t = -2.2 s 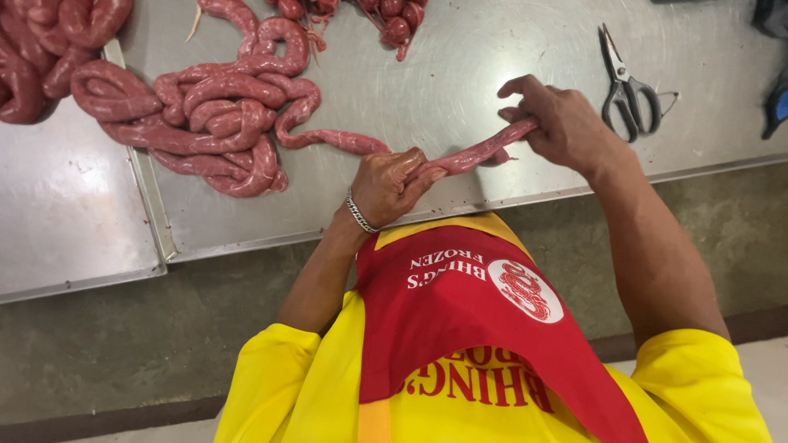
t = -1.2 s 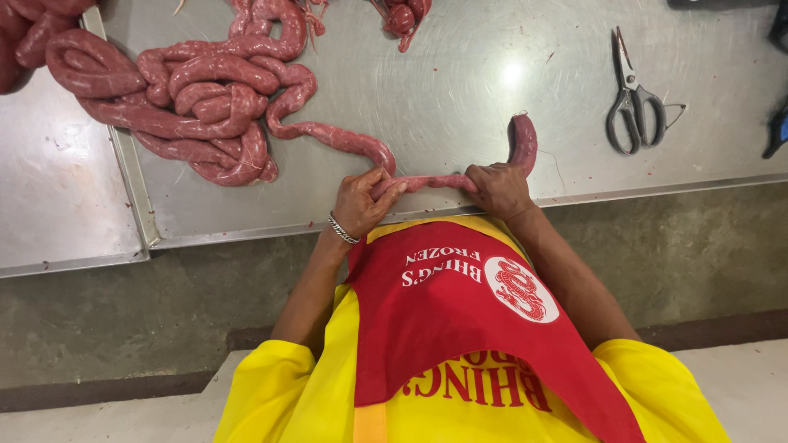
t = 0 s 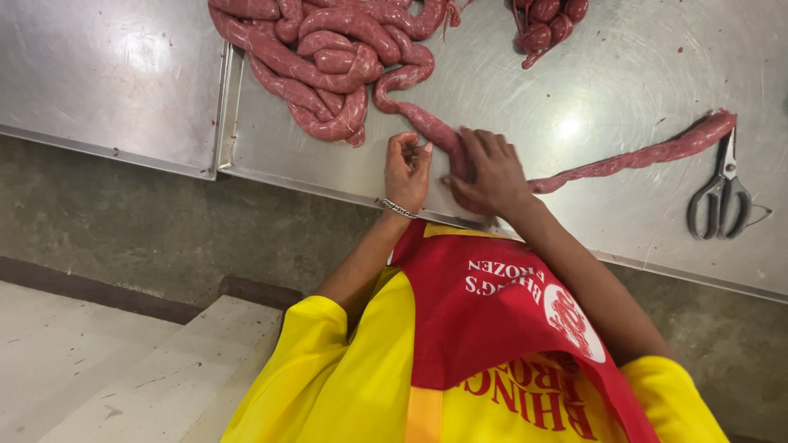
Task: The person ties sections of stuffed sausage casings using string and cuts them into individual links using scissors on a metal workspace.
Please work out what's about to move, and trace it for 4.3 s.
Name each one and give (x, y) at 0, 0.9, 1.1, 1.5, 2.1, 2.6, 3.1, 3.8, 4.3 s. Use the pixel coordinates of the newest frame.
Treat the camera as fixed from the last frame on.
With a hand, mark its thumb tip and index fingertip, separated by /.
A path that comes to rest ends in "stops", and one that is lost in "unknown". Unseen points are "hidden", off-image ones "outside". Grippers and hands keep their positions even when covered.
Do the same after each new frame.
long stuffed sausage casing: (441, 135) (470, 138) (471, 122) (495, 117) (439, 194) (400, 192) (404, 185) (422, 164) (432, 152)
left hand: (430, 146)/(416, 136) (488, 160)/(498, 164) (489, 169)/(499, 161) (487, 135)/(497, 144) (418, 128)/(425, 155) (349, 128)/(366, 157) (348, 133)/(363, 159) (327, 113)/(343, 139) (489, 188)/(495, 157)
right hand: (451, 183)/(464, 133) (490, 147)/(483, 133) (477, 135)/(465, 129) (499, 49)/(495, 62) (432, 213)/(435, 187) (399, 194)/(405, 177) (428, 173)/(433, 165) (486, 169)/(500, 165) (496, 182)/(509, 170)

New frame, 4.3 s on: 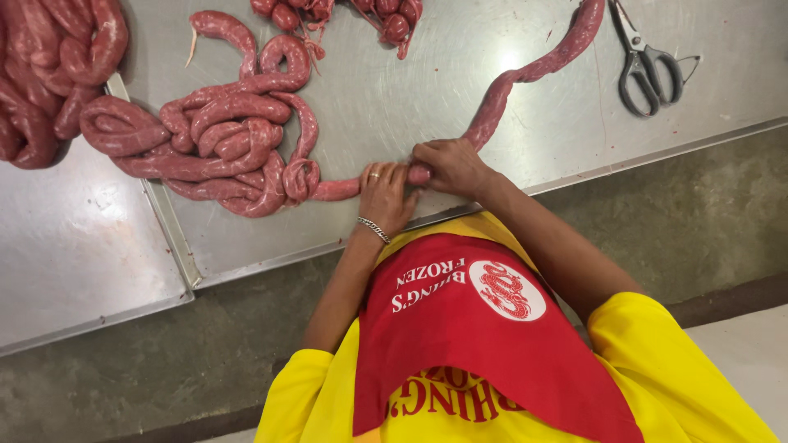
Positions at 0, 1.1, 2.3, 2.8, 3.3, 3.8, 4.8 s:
long stuffed sausage casing: (345, 188) (407, 193) (385, 223) (389, 213) (383, 199) (405, 152) (402, 156)
safety pin: (691, 65) (691, 65) (691, 65) (691, 65) (691, 65) (691, 65) (704, 53)
left hand: (414, 187)/(402, 159) (381, 235)/(360, 237) (379, 235)/(358, 223) (373, 231)/(354, 216) (340, 224)/(321, 210) (314, 160)/(275, 142) (475, 169)/(458, 140)
right hand: (417, 179)/(421, 162) (465, 134)/(485, 130) (381, 178)/(362, 147) (402, 160)/(398, 143) (426, 149)/(429, 131) (490, 114)/(516, 72) (695, 64)/(701, 60)

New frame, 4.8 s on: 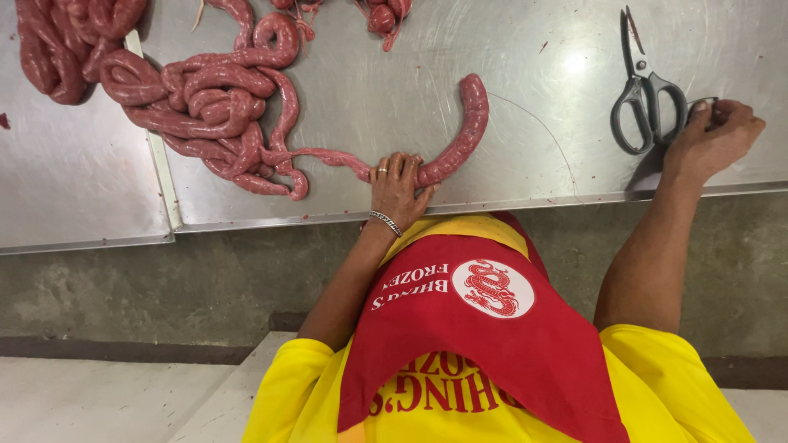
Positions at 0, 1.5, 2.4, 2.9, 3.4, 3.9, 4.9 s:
long stuffed sausage casing: (357, 166) (356, 176) (358, 175) (357, 173) (357, 171) (349, 171) (336, 176)
safety pin: (708, 105) (455, 153) (442, 121) (441, 120) (442, 117) (513, 142) (443, 145)
left hand: (436, 188)/(421, 158) (433, 193)/(436, 163) (433, 191)/(437, 165) (432, 192)/(438, 163) (433, 191)/(438, 164) (415, 190)/(423, 163) (396, 199)/(409, 178)
right hand: (706, 113)/(714, 109) (466, 152)/(466, 148) (464, 113)/(464, 113) (461, 115)/(463, 115) (461, 112)/(461, 111) (537, 133)/(541, 133) (455, 141)/(455, 137)

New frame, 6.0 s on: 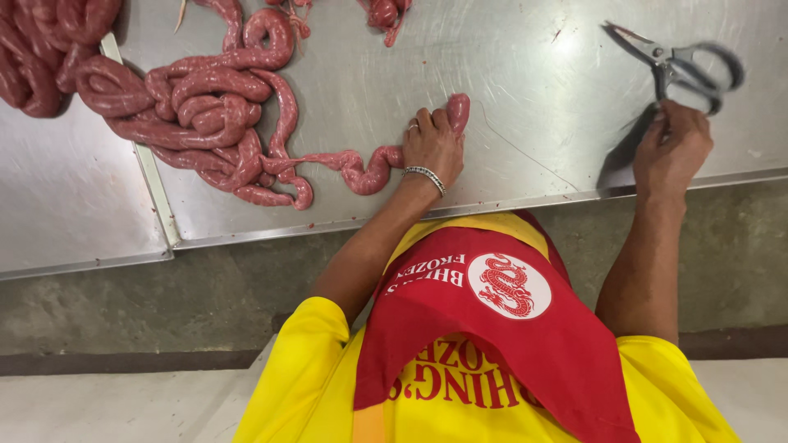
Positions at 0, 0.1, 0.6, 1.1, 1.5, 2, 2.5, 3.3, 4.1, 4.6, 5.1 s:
long stuffed sausage casing: (379, 166) (385, 169) (385, 167) (390, 170) (395, 172) (397, 172) (464, 183) (390, 171) (437, 178) (383, 159) (396, 164)
black-handled scissors: (675, 62) (694, 46) stops
safety pin: (653, 106) (669, 114) stops
thin white string: (523, 154) (523, 154) (499, 148) (580, 122) (539, 153) (561, 227) (662, 235) hidden (683, 240) (554, 116) (500, 161)
left hand: (460, 138)/(439, 115) (467, 136)/(451, 120) (473, 153)/(480, 163) (501, 139)/(510, 146) (497, 131)/(496, 153) (501, 136)/(501, 159) (505, 132)/(499, 144) (468, 136)/(469, 139) (455, 139)/(464, 151) (465, 150)/(465, 127) (484, 142)/(474, 167)
right hand: (667, 121)/(662, 107) (686, 128)/(683, 106) (509, 162)/(500, 158) (625, 115)/(633, 77) (551, 189)/(550, 154) (617, 283)/(609, 280) (607, 273)/(605, 287) (508, 92)/(484, 49) (595, 262)/(588, 264) (628, 119)/(621, 96) (513, 199)/(505, 136)

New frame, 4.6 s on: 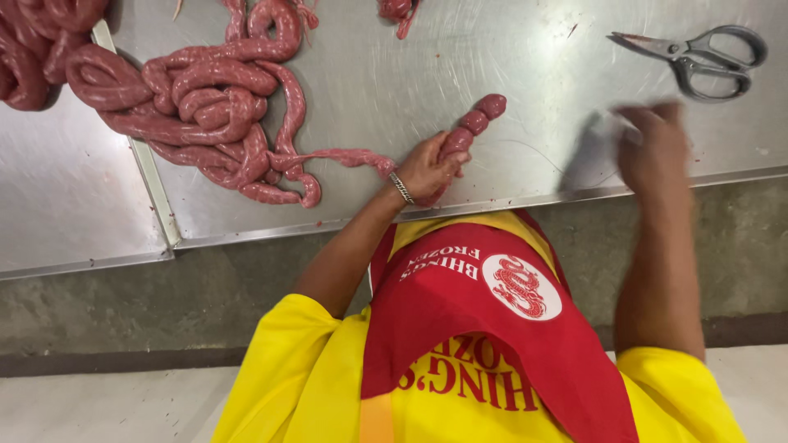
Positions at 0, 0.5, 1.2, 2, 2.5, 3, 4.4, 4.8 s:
long stuffed sausage casing: (384, 165) (396, 170) (404, 182) (390, 173) (433, 180) (388, 177) (382, 179) (360, 168)
thin white string: (554, 129) (500, 173) (573, 214) (645, 230) (660, 249) (524, 153) (582, 165) (580, 209)
left hand: (466, 160)/(466, 137) (485, 153)/(473, 177) (514, 153)/(481, 168) (466, 142)/(468, 167) (449, 134)/(459, 153) (458, 161)/(447, 153) (443, 161)/(440, 153) (429, 146)/(435, 152)
right hand: (627, 137)/(621, 114) (512, 212)/(507, 149) (488, 242)/(464, 225) (657, 266)/(644, 259) (586, 264)/(585, 268) (553, 144)/(559, 98) (676, 172)/(662, 148) (445, 213)/(410, 164)

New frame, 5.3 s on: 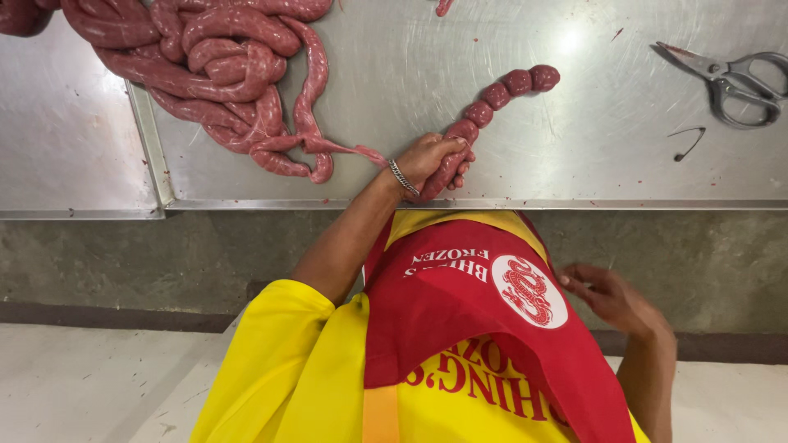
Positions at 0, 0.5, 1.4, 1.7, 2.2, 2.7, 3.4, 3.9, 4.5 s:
long stuffed sausage casing: (441, 176) (456, 156) (444, 168) (434, 167) (441, 172) (440, 169) (440, 171) (441, 160) (450, 162)
thin white string: (539, 240) (592, 192) (651, 210) (565, 255) (654, 181) (644, 210) (607, 199) (641, 200) (605, 228)
left hand: (463, 136)/(468, 156) (471, 180)/(455, 123) (464, 127)/(467, 151) (454, 126)/(449, 141) (457, 136)/(458, 153) (445, 137)/(452, 146) (448, 130)/(452, 151) (438, 117)/(454, 129) (452, 124)/(464, 126)
right hand: (585, 288)/(576, 268) (683, 193)/(665, 196) (647, 240)/(629, 240) (580, 261)/(569, 273) (572, 104)/(587, 66) (666, 219)/(659, 196) (693, 189)/(686, 182) (504, 122)/(511, 53) (611, 245)/(604, 228)

